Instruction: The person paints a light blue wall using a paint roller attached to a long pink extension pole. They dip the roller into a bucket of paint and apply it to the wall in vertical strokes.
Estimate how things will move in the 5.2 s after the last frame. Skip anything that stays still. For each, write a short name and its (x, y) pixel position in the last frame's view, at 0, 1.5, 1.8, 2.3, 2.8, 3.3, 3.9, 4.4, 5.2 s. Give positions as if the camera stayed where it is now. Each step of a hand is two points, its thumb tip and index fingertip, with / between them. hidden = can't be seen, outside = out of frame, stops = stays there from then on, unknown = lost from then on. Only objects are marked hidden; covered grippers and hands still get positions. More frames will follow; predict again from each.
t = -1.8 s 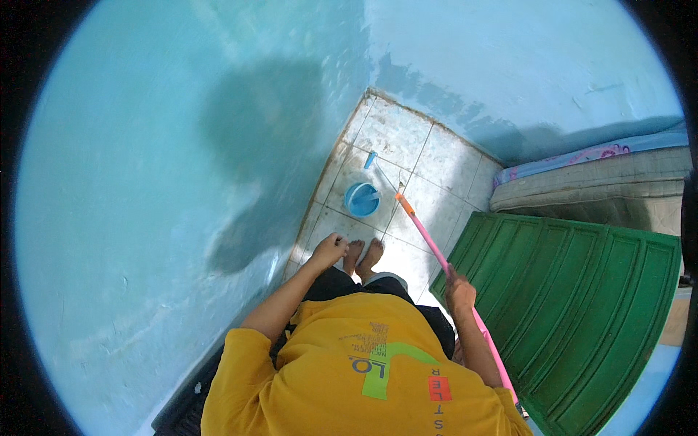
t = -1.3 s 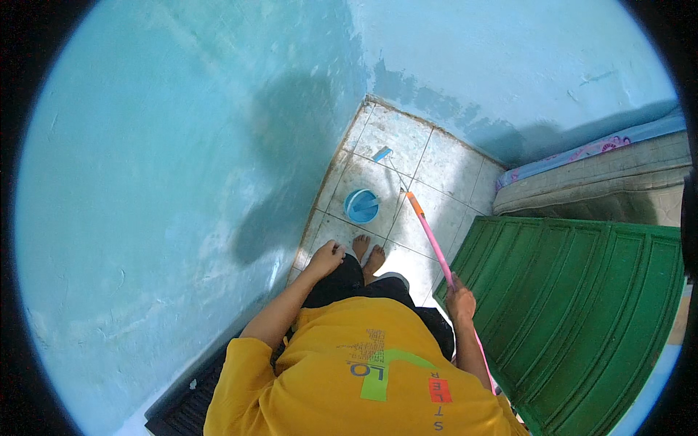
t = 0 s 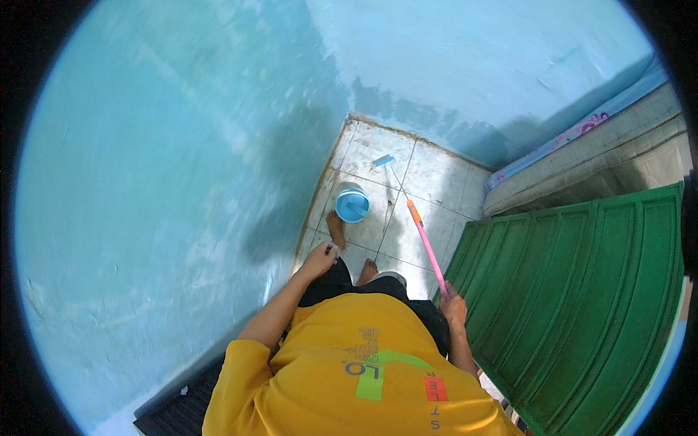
paint roller on pink extension pole: (432, 259) (440, 226) (444, 229) (436, 227) (436, 225) (443, 228) (419, 204) (417, 196) (418, 198)
left hand: (336, 249)/(334, 250) (313, 223)/(312, 227) (322, 218)/(321, 222) (328, 214)/(327, 218) (322, 220)/(321, 225) (319, 221)/(319, 225) (305, 228)/(304, 234) stops
right hand: (444, 292)/(447, 284) (447, 265)/(452, 258) (447, 266)/(454, 260) (447, 265)/(452, 259) (448, 266)/(453, 260) (450, 267)/(456, 261) (435, 235)/(435, 223) (434, 226)/(433, 213) (430, 227)/(431, 216)

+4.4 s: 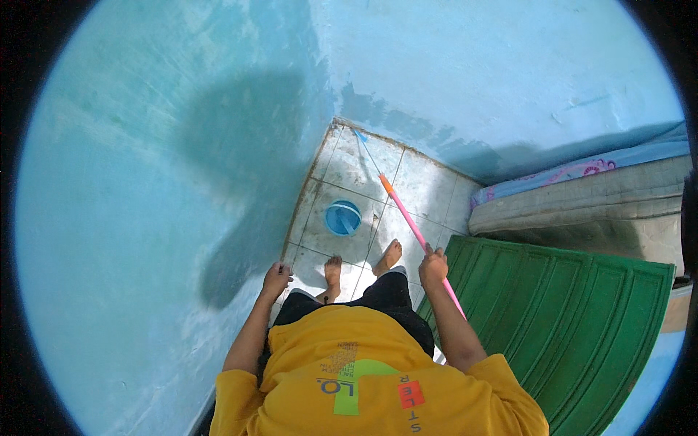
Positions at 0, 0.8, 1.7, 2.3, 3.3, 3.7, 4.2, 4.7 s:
paint roller on pink extension pole: (412, 226) (413, 229) (412, 244) (425, 270) (425, 332) (421, 314) stops
left hand: (287, 266)/(287, 269) (292, 266)/(291, 267) (294, 262)/(293, 265) (308, 263)/(306, 267) (318, 296)/(315, 298) (310, 294)/(307, 295) (308, 295)/(305, 296) (306, 290)/(304, 291)
right hand: (428, 258)/(427, 245) (425, 260)/(425, 248) (429, 283)/(431, 273) (441, 319)/(447, 309) (447, 366)/(450, 352) (432, 330)/(434, 316) (426, 321)/(428, 309) (430, 322)/(432, 310)

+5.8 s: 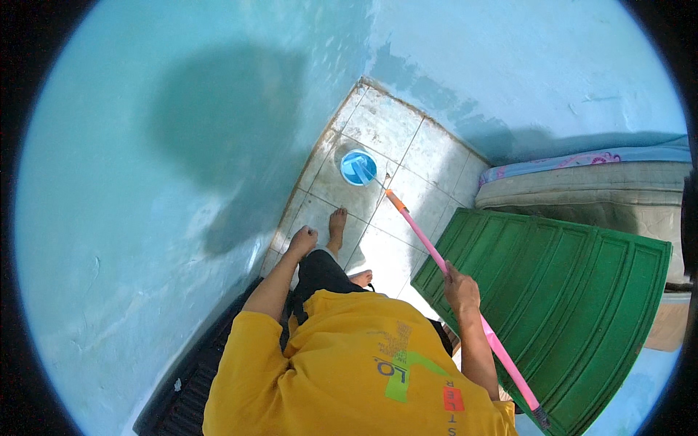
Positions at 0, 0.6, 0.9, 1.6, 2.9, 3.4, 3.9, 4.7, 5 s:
paint roller on pink extension pole: (435, 255) hidden hidden (589, 299) hidden hidden hidden hidden hidden
left hand: (314, 231)/(311, 233) (344, 212)/(336, 209) (362, 216)/(357, 215) (429, 263)/(428, 265) (442, 163)/(447, 170) (485, 63)/(490, 83) (425, 126)/(435, 147) unknown
right hand: (447, 275)/(448, 264) (473, 341)/(474, 335) (483, 377)/(485, 366) (535, 370)/(551, 360) unknown

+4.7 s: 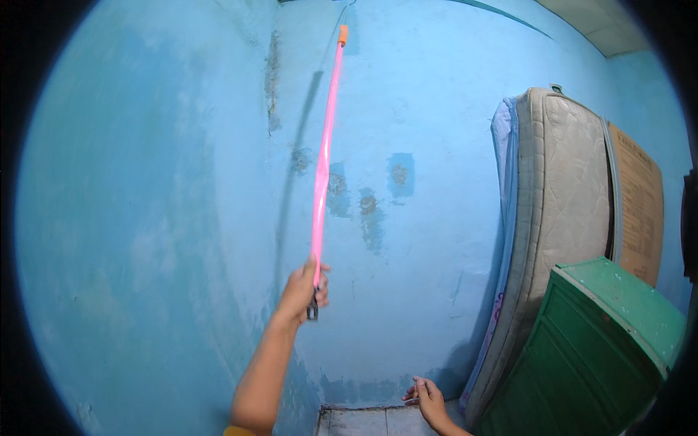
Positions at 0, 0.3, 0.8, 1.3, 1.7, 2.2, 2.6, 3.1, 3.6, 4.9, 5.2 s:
paint roller on pink extension pole: (324, 158) (328, 162) (346, 246) (362, 245) (359, 184) (362, 180) (384, 241) (375, 202) (366, 160) (356, 247) (344, 212)
left hand: (312, 254)/(326, 271) (314, 273)/(329, 289) (338, 409)/(346, 414) (353, 415)/(354, 416) (354, 323)/(363, 333) (360, 307)/(367, 314) (381, 405)/(386, 403) (370, 373)/(368, 363) (349, 375)/(355, 371) outside outside
right hand: (420, 381)/(414, 379) (417, 391)/(409, 389) (386, 400)/(379, 401) (400, 400)/(392, 401) (411, 388)/(404, 388) (415, 391)/(408, 393) (399, 384)/(396, 375) (375, 301)/(369, 303) (365, 227)/(364, 235) (358, 381)/(355, 381) (345, 317)/(342, 317)

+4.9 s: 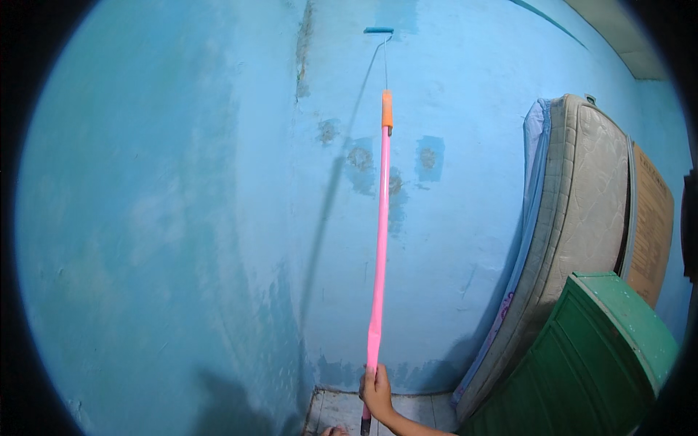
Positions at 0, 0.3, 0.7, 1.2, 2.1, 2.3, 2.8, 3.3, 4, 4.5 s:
paint roller on pink extension pole: (382, 229) (375, 190) (377, 222) (367, 176) (361, 168) (359, 127) (349, 173) (356, 217) (360, 219) (358, 232)
left hand: (337, 430)/(340, 428) (331, 432)/(332, 428) (322, 435)/(326, 434) outside outside outside outside outside/(312, 435) outside outside
right hand: (369, 369)/(366, 369) (365, 303)/(360, 302) (361, 352)/(358, 353) (353, 279)/(347, 283) (346, 269)/(339, 276) (348, 189)/(339, 204) (333, 276)/(328, 286) (339, 348)/(336, 355) (344, 351)/(340, 357) (341, 366)/(337, 371)

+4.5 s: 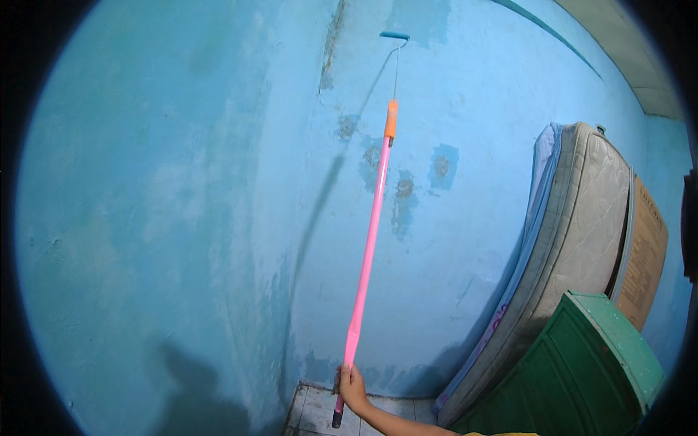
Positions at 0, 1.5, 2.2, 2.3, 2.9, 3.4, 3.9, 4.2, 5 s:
paint roller on pink extension pole: (372, 231) (379, 222) (391, 190) (391, 185) (433, 208) (432, 244) (438, 224) (438, 213) (441, 166)
right hand: (343, 364)/(337, 370) (355, 355)/(346, 362) (367, 293)/(359, 296) (369, 283)/(360, 284) (405, 324)/(396, 321) (404, 366)/(398, 363) (411, 342)/(404, 350) (412, 324)/(405, 335) (424, 251)/(413, 266)

